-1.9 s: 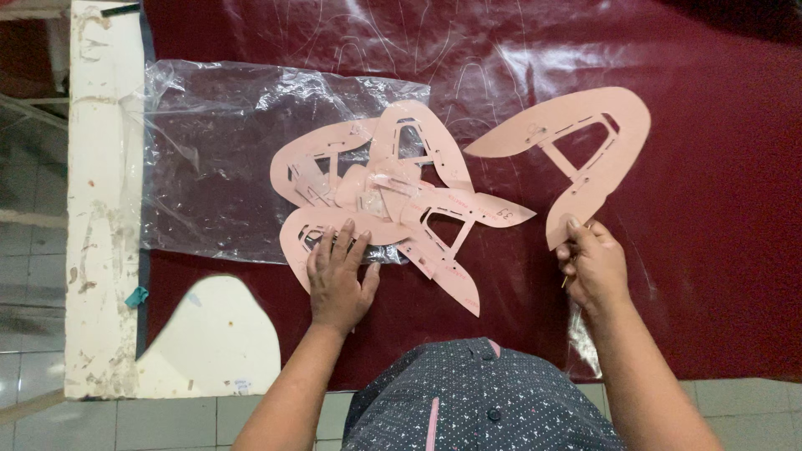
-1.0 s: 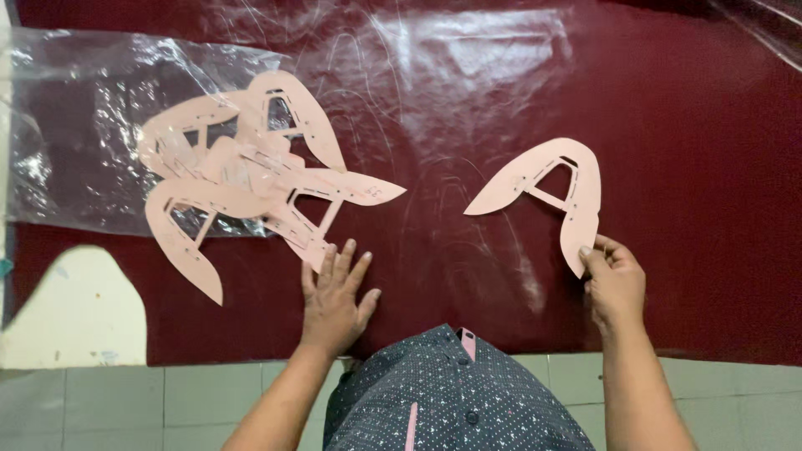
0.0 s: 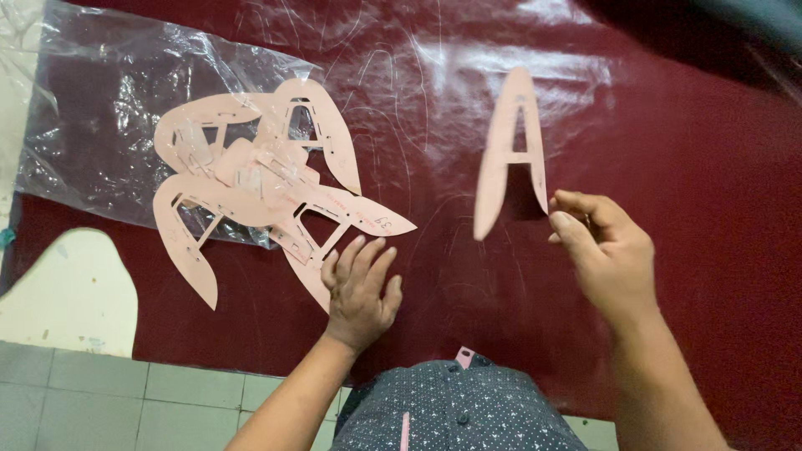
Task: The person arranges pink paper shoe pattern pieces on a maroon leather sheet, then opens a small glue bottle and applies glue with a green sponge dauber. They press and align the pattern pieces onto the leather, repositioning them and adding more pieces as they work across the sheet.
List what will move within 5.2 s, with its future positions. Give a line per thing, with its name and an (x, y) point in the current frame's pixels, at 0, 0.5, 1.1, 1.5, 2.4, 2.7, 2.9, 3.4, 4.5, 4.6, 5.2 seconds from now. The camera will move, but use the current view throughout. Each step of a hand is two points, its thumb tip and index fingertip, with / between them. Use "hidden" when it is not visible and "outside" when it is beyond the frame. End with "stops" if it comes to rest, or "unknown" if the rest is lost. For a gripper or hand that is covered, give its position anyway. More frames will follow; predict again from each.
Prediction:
pink A-shaped paper shoe pattern, size 40: (518, 158) (482, 165) (481, 165) (482, 164) (481, 168) (480, 172) (478, 174) (476, 172) (495, 184) (497, 187) (523, 230)
left hand: (397, 280)/(390, 251) (413, 206)/(422, 176) (393, 218)/(402, 188) (413, 219)/(418, 189) (405, 213)/(417, 190) (394, 209)/(403, 188) (399, 212)/(402, 186) (408, 217)/(400, 186) (408, 212)/(409, 184) (407, 212)/(408, 183) (435, 291)/(435, 259)
right hand: (565, 222)/(566, 199) (524, 217)/(537, 185) (530, 223)/(540, 187) (531, 223)/(541, 189) (532, 228)/(539, 197) (533, 229)/(538, 197) (533, 229)/(539, 196) (525, 228)/(536, 195) (536, 222)/(562, 197) (539, 225)/(566, 203) (565, 260)/(572, 258)

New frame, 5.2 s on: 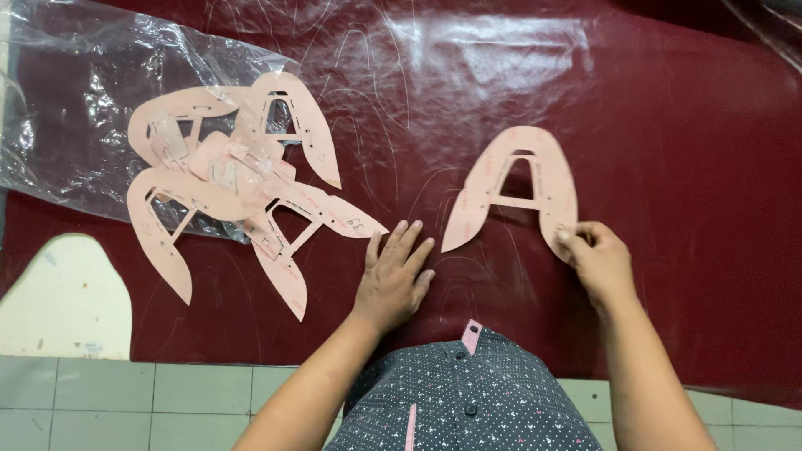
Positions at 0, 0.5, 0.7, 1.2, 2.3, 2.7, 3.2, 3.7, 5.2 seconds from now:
pink A-shaped paper shoe pattern, size 40: (513, 202) (637, 251) (654, 254) (654, 254) (654, 254) (654, 254) (654, 254) (654, 254) (468, 233)
maroon leather sheet: (426, 163) (426, 163) (426, 163) (450, 185) (443, 185) (439, 180) (446, 182) (419, 176) (419, 176)
left hand: (431, 272)/(429, 240) (422, 262)/(419, 230) (434, 273)/(429, 244) (453, 285)/(441, 244) (460, 272)/(446, 228) (465, 288)/(452, 243) (459, 291)/(443, 245) (366, 301)/(356, 272) (407, 289)/(404, 265)
right hand: (558, 230)/(565, 228) (676, 283)/(694, 274) (634, 288)/(652, 272) (593, 287)/(616, 260) (599, 265)/(620, 239) (603, 272)/(622, 244) (606, 292)/(625, 262) (592, 294)/(613, 264) (502, 256)/(522, 219)

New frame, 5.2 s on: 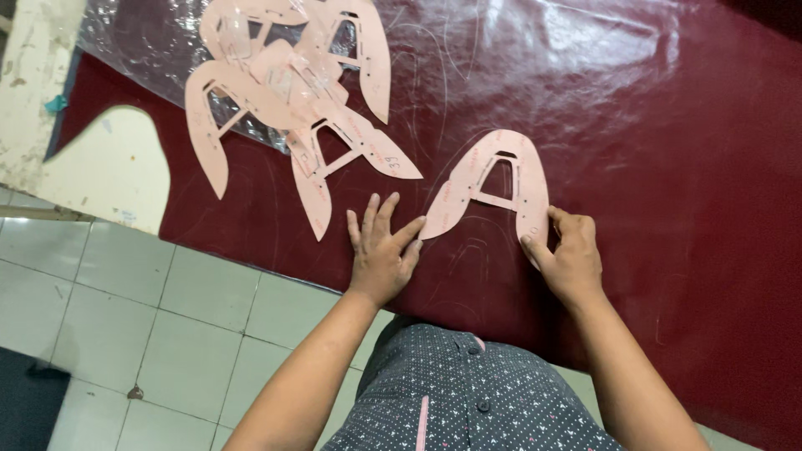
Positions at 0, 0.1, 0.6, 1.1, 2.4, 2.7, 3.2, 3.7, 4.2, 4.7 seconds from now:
pink A-shaped paper shoe pattern, size 39: (341, 162) (341, 162) (341, 162) (341, 162) (341, 162) (341, 162) (341, 162) (341, 162) (296, 154) (470, 156)
left hand: (421, 244)/(424, 220) (418, 245)/(421, 223) (408, 242)/(414, 222) (412, 241)/(418, 219) (415, 241)/(417, 222) (417, 242)/(417, 224) (419, 245)/(421, 227) (363, 213)/(332, 182) (328, 212)/(324, 200) (414, 208)/(418, 183)
right hand: (523, 235)/(552, 204) (529, 241)/(548, 206) (530, 235)/(536, 201) (543, 223)/(541, 217) (535, 243)/(543, 214) (533, 244)/(542, 214) (537, 243)/(545, 213) (537, 243)/(549, 215) (547, 239)/(563, 216) (526, 218)/(519, 204)

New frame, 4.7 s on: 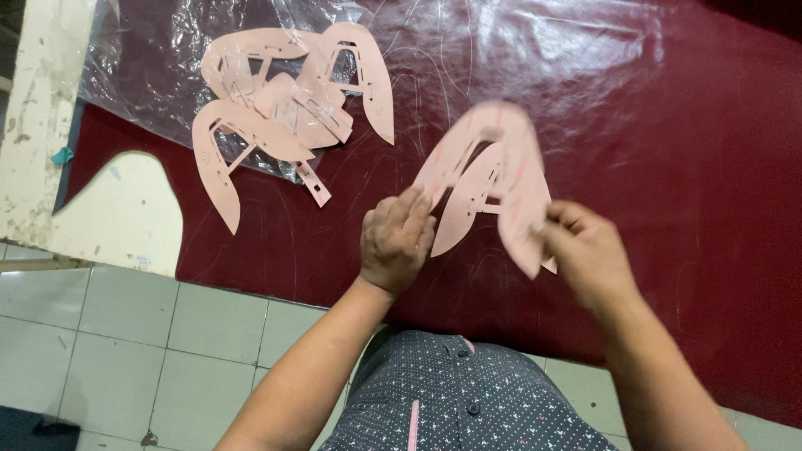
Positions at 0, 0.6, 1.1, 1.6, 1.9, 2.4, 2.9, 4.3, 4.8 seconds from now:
pink A-shaped paper shoe pattern, size 39: (482, 169) (518, 127) stops
left hand: (426, 223)/(428, 198) (436, 245)/(430, 212) (441, 245)/(444, 225) (441, 245)/(445, 224) (441, 245)/(445, 224) (442, 246)/(446, 225) (440, 244)/(446, 224) (417, 232)/(428, 211) (431, 241)/(437, 222)
right hand: (538, 223)/(528, 209) (558, 140)/(568, 127) (560, 142)/(572, 133) (558, 140)/(570, 132) (548, 155)/(567, 131) (546, 156)/(565, 132) (545, 156)/(565, 132) (537, 245)/(552, 219) (537, 243)/(551, 217)

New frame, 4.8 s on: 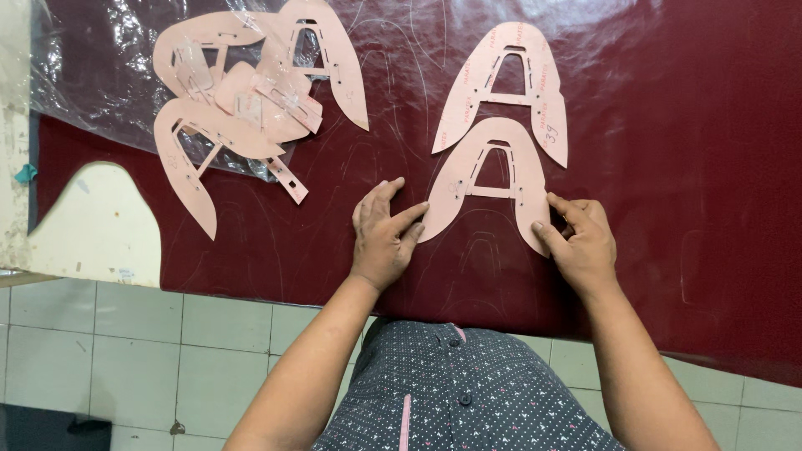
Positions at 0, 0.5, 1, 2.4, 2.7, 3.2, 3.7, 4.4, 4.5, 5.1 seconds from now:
right hand: (532, 222)/(546, 193) (534, 222)/(545, 194) (535, 222)/(546, 194) (537, 212)/(546, 191) (549, 146)/(560, 121) (542, 150)/(555, 131) (545, 149)/(558, 129) (546, 144)/(558, 124) (546, 145)/(559, 124) (539, 175)/(556, 171)

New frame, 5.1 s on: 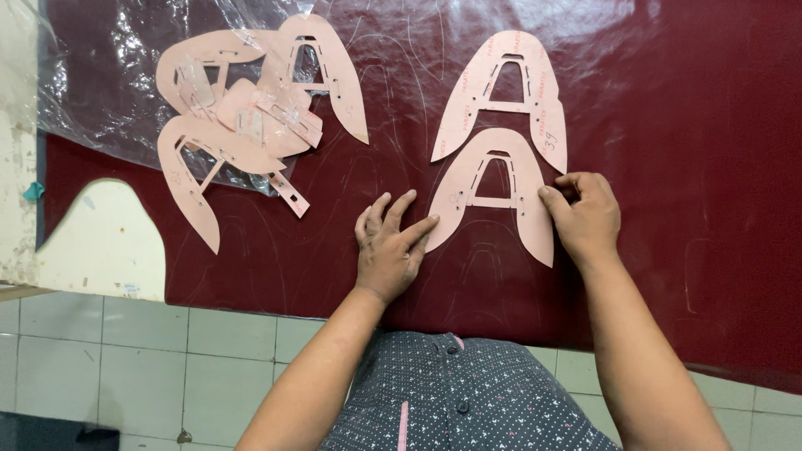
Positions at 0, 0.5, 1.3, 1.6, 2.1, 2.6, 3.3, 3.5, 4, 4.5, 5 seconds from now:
thin yellow marking pen: hidden hidden hidden hidden hidden hidden (575, 184) (583, 220) hidden hidden hidden
left hand: (428, 239)/(436, 224) (424, 233)/(432, 221) (428, 235)/(431, 220) (428, 235)/(431, 220) (426, 234)/(428, 219) (412, 229)/(408, 201) (371, 320)/(350, 299) (370, 331)/(353, 311) (274, 358)/(277, 331) (28, 366)/(59, 362) outside
right hand: (540, 183)/(557, 179) (539, 182)/(557, 179) (538, 180)/(555, 177) (537, 180)/(556, 176) (521, 210)/(526, 199) (520, 206)/(525, 198) (563, 184)/(578, 157) (575, 177)/(584, 162) (307, 335)/(288, 294) (53, 442)/(67, 378) outside

